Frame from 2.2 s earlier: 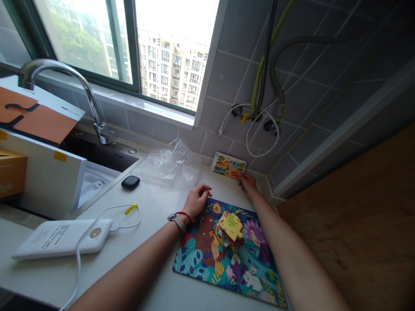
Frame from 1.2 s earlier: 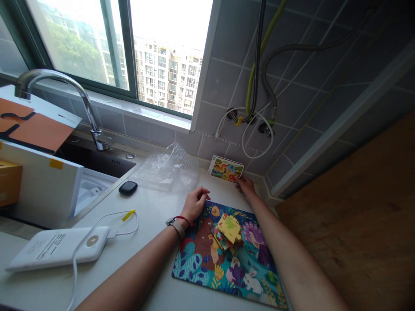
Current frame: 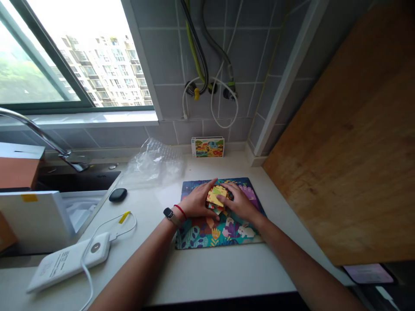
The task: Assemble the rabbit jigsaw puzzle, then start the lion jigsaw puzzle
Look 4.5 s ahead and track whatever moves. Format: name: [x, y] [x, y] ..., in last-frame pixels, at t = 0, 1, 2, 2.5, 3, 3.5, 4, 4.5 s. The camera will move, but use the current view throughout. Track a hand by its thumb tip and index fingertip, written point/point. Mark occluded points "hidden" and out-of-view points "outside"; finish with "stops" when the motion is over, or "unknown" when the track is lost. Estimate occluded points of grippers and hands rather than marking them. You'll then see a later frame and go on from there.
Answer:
lion picture reference card: [208, 147] [211, 157] [207, 145] [207, 148] [207, 147] [211, 147] [211, 160] [211, 151]
left hand: [218, 220]/[219, 179] [197, 164]/[194, 150] [195, 147]/[192, 146] [197, 148]/[188, 140] [195, 149]/[188, 145] [199, 154]/[194, 147] [200, 161]/[187, 147] [199, 153]/[196, 153]
right hand: [217, 195]/[219, 184] [219, 194]/[220, 182] [219, 193]/[221, 182] [224, 188]/[220, 183] [223, 188]/[220, 183] [226, 184]/[221, 182] stops

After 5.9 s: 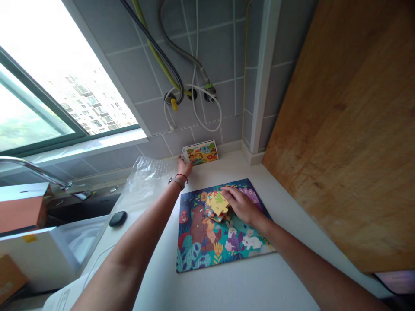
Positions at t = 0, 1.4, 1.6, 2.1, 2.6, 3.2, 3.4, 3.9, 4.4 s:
left hand: [193, 159]/[181, 154] [192, 161]/[182, 155] [192, 161]/[181, 155] [193, 159]/[181, 155] [191, 157]/[180, 154] [215, 202]/[206, 185] [219, 210]/[209, 187] [217, 210]/[207, 189] [208, 202]/[208, 195]
right hand: [222, 191]/[218, 192] [222, 191]/[218, 192] [222, 191]/[218, 192] [222, 191]/[218, 193] [222, 190]/[218, 191] [227, 185]/[223, 187] [228, 185]/[224, 186] [215, 202]/[215, 194] [214, 204]/[214, 197]

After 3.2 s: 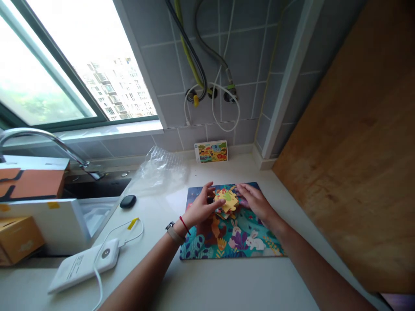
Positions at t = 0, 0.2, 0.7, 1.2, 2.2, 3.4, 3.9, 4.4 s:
pile of jigsaw pieces: [226, 204] [227, 204] [221, 201] [219, 198] [218, 207] stops
yellow jigsaw piece with green patch: [228, 200] [230, 202] [225, 204] [223, 202] [240, 195] [250, 206] [255, 214] [260, 212]
teal and orange jigsaw piece: hidden hidden hidden hidden [209, 187] [196, 186] stops
left hand: [223, 200]/[215, 182] [227, 208]/[217, 184] [224, 207]/[216, 186] [217, 198]/[216, 192] [206, 188]/[206, 197] [191, 178]/[197, 188] stops
right hand: [237, 185]/[232, 186] [238, 185]/[233, 186] [225, 199]/[224, 192] [223, 200]/[222, 194] [237, 190]/[237, 182] [244, 200]/[246, 197] [247, 209]/[251, 208] [253, 209]/[255, 208]

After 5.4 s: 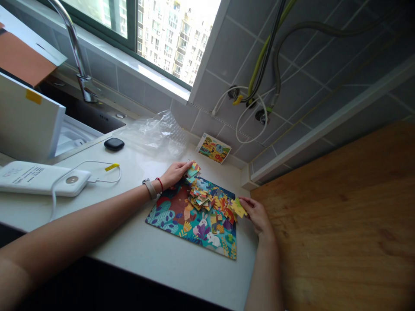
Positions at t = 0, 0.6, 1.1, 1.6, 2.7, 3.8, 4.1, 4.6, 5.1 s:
pile of jigsaw pieces: [201, 198] [201, 198] [201, 198] [201, 198] [198, 187] [191, 180] stops
yellow jigsaw piece with green patch: [239, 207] [234, 201] [231, 195] stops
teal and orange jigsaw piece: [193, 170] [195, 166] [187, 172] [180, 177] hidden hidden hidden hidden hidden
left hand: [195, 163]/[193, 173] [194, 162]/[192, 170] [191, 166]/[188, 172] [184, 170]/[182, 174] [196, 208]/[206, 202] [209, 228]/[211, 228] [210, 229]/[210, 232] [210, 233]/[215, 232] [208, 235]/[208, 238]
right hand: [237, 201]/[237, 200] [234, 198]/[237, 203] [228, 209]/[235, 211] unknown

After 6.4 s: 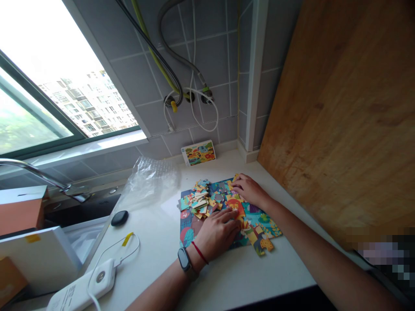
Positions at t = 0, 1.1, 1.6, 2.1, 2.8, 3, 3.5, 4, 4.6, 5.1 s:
yellow and grey jigsaw piece: hidden hidden hidden hidden hidden [210, 203] [210, 208] [213, 206] [216, 211] [221, 219]
left hand: [239, 228]/[242, 226] [222, 207]/[220, 202] [216, 206]/[216, 200] [210, 213]/[217, 201] [208, 209]/[206, 185] [211, 215]/[211, 198] [211, 237]/[212, 226] [215, 243]/[220, 232] [213, 238]/[213, 227] [211, 239]/[211, 229]
right hand: [234, 186]/[229, 186] [225, 186]/[226, 178] [224, 188]/[227, 177] [229, 185]/[227, 178] [227, 180]/[230, 175] [215, 204]/[215, 196] [214, 209]/[209, 200] [215, 210]/[210, 197] [216, 206]/[225, 204] [222, 217]/[221, 210]

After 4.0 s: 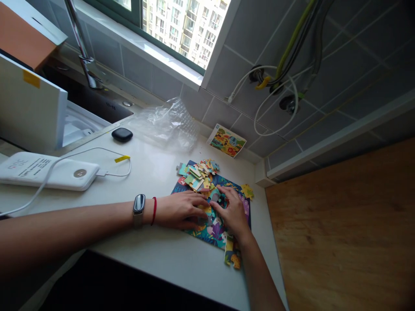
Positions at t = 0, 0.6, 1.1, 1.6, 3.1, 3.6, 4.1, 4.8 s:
yellow and grey jigsaw piece: [216, 197] [218, 204] [215, 213] [208, 212] [207, 216] [207, 216] [207, 216] hidden
grey hippo jigsaw piece: [200, 221] [204, 215] [201, 212] [192, 214] [193, 210] [193, 210] [193, 210] hidden
left hand: [200, 228]/[209, 222] [201, 222]/[205, 213] [197, 221]/[202, 213] [190, 217]/[198, 211] [193, 187]/[197, 176] [195, 191]/[201, 186] [198, 189]/[206, 177] [244, 214]/[249, 193]
right hand: [213, 200]/[215, 186] [219, 199]/[225, 202] [216, 211]/[216, 204] [209, 210]/[211, 202] [217, 200]/[213, 200] [219, 199]/[216, 199] [249, 186]/[243, 189] [247, 200]/[242, 193]

